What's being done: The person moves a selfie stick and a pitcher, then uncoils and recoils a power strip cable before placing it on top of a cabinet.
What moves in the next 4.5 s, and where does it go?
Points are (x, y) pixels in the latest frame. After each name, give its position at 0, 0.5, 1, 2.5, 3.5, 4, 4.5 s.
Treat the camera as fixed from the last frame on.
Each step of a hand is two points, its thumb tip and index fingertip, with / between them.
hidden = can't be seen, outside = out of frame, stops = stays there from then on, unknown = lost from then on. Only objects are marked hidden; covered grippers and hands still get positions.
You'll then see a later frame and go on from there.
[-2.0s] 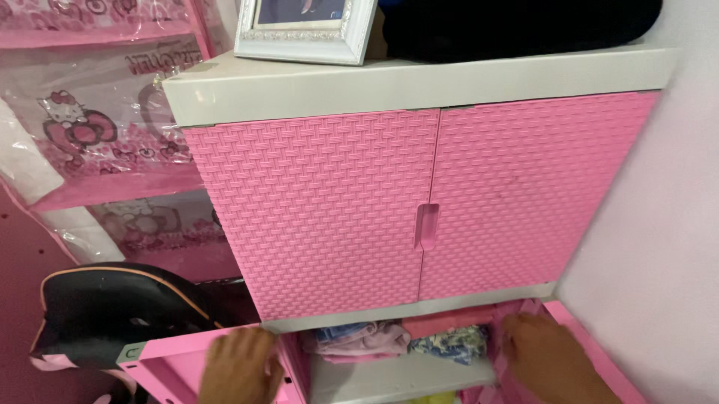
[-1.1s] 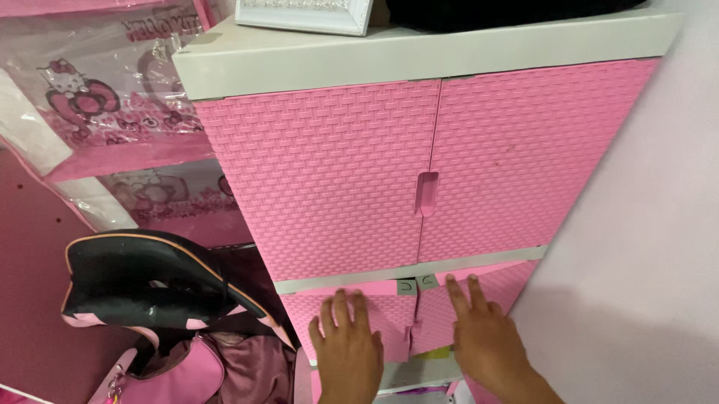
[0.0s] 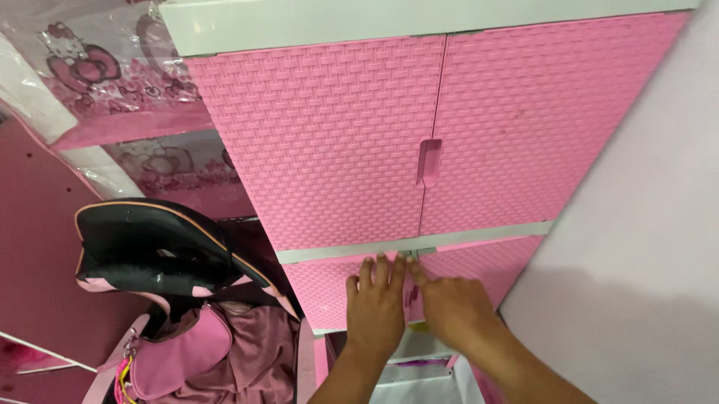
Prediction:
pink woven cabinet door: (343, 294) (346, 296) (363, 277) (363, 277) (363, 277) (363, 277) hidden
pink woven cabinet door: (472, 275) (468, 273) (474, 247) (474, 247) (474, 247) hidden hidden
pink cabinet door: (318, 361) (318, 361) (341, 355) (391, 323) (344, 330) (344, 330) hidden
pink cabinet door: (489, 387) (489, 387) (503, 344) (471, 306) (383, 335) hidden hidden
left hand: (393, 297)/(396, 256) (385, 314)/(390, 262) (354, 382)/(340, 346) (432, 358)/(423, 318) outside/(94, 377) outside unknown
right hand: (424, 321)/(418, 259) (432, 315)/(423, 260) (503, 350)/(512, 325) (458, 364)/(438, 317) outside/(235, 399) outside unknown

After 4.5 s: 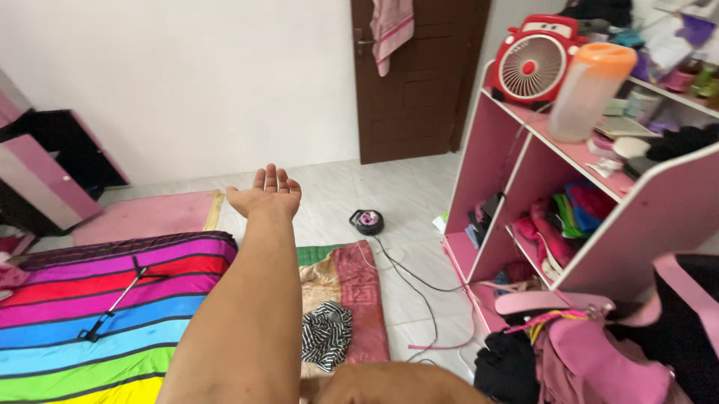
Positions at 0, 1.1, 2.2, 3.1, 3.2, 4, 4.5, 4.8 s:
black selfie stick: (117, 301) (117, 301) (117, 301) (180, 260) (182, 261) (20, 220) (13, 138) (35, 135)
left hand: (227, 186)/(261, 168) (60, 202)/(51, 205) (73, 255)/(60, 262) (187, 277)/(183, 282) (182, 274)/(180, 279) outside outside (13, 93)/(14, 94)
right hand: outside (216, 127)/(202, 125) (101, 214)/(80, 215) (173, 243)/(172, 242) (173, 244)/(170, 243) (59, 173)/(55, 173) (42, 123)/(38, 123) (42, 117)/(38, 117)

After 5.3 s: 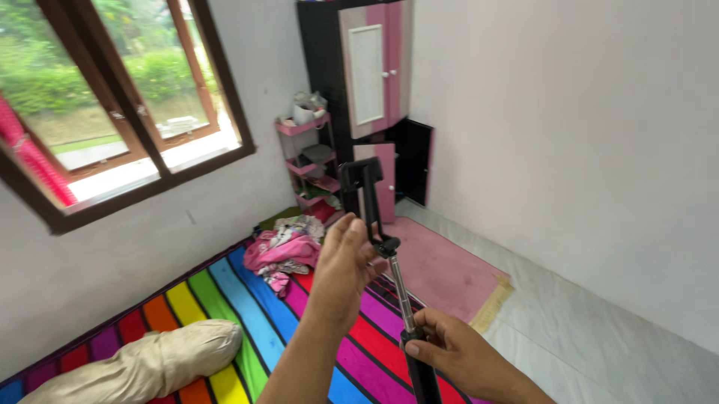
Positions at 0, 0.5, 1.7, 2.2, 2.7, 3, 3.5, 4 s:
black selfie stick: (397, 281) (540, 365) hidden hidden hidden hidden hidden hidden
left hand: (363, 229)/(363, 218) (487, 249)/(497, 265) unknown
right hand: (408, 346)/(406, 337) outside unknown

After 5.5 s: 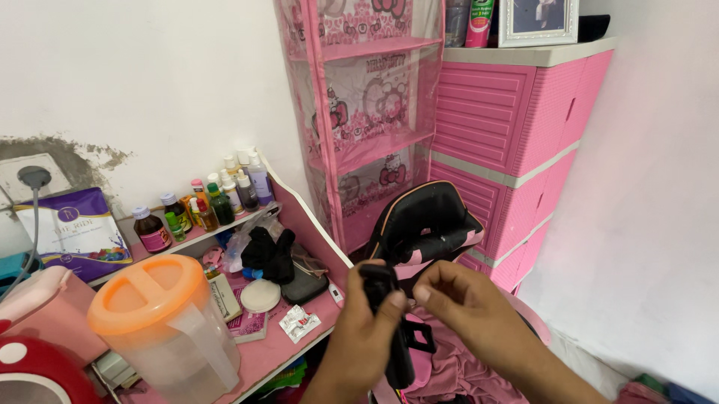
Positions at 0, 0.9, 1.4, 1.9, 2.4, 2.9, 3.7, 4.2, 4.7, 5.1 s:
black selfie stick: (393, 325) (387, 338) (408, 360) (464, 332) (426, 327) (426, 327) (426, 327) hidden hidden hidden
clear pitcher with orange lid: (169, 331) (169, 331) (169, 331) (169, 331) (169, 331) (166, 337) (403, 215) (711, 222) outside (713, 79)
left hand: (402, 297)/(390, 270) (385, 283)/(395, 279) (397, 308)/(384, 308) (381, 367)/(382, 367) (181, 357)/(191, 339) (105, 355)/(82, 338) (400, 238)/(369, 170) outside/(689, 166) outside outside/(695, 44)
right hand: (419, 294)/(420, 307) (402, 326)/(402, 350) (414, 375)/(406, 366) (468, 337)/(468, 342) (242, 351)/(241, 351) (168, 326)/(173, 351) (482, 181)/(476, 209) outside outside outside

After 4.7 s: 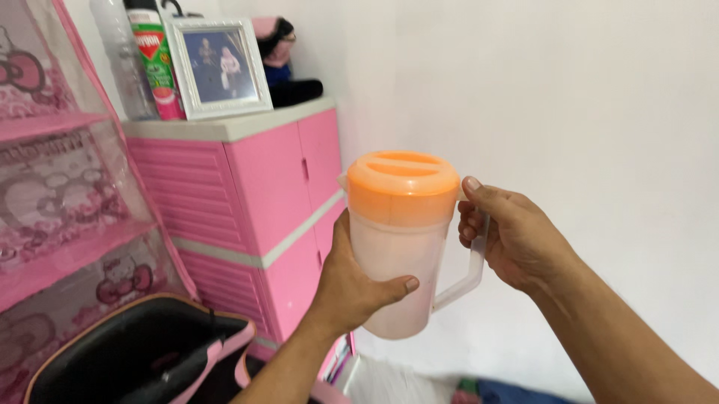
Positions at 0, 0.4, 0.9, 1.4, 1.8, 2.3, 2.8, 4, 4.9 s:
clear pitcher with orange lid: (399, 244) (354, 136) (272, 34) (237, 46) (243, 45) (266, 45) (266, 45) hidden hidden
left hand: (418, 283)/(368, 202) (369, 145)/(329, 103) (283, 45)/(238, 17) (234, 54)/(181, 31) (234, 59)/(182, 39) (226, 94)/(162, 74) (161, 207)/(101, 193) unknown
right hand: (472, 174)/(458, 202) (404, 101)/(403, 104) (316, 43)/(305, 55) (263, 48)/(253, 58) (265, 53)/(258, 61) (277, 78)/(285, 52) (207, 145)/(197, 115) unknown

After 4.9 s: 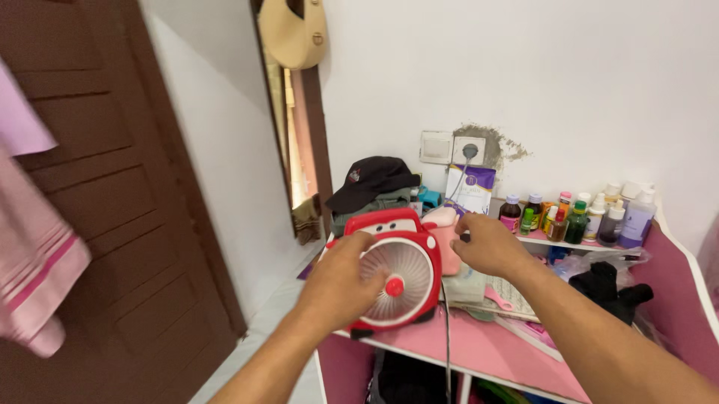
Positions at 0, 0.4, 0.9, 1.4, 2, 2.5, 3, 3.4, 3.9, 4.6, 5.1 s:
black power cable with plug: (447, 337) (447, 337) (447, 337) (447, 337) (439, 318) (476, 315) (473, 315) (505, 293) (512, 283) (536, 327) (534, 362)
left hand: (386, 271)/(374, 237) (326, 203)/(324, 187) (344, 176)/(343, 164) (388, 201)/(383, 189) (407, 230)/(407, 202) (443, 223)/(449, 207) (438, 224)/(443, 211) (438, 225)/(442, 212) (433, 235)/(438, 208) (492, 348)/(491, 356) (471, 371)/(467, 381)
right hand: (456, 245)/(464, 236) (441, 191)/(445, 182) (450, 176)/(456, 175) (424, 261)/(438, 265) (429, 291)/(435, 282) (460, 280)/(463, 287) (458, 287)/(450, 285) (493, 265)/(479, 270) (500, 252)/(489, 248) (550, 263)/(556, 260) (645, 392)/(649, 402)

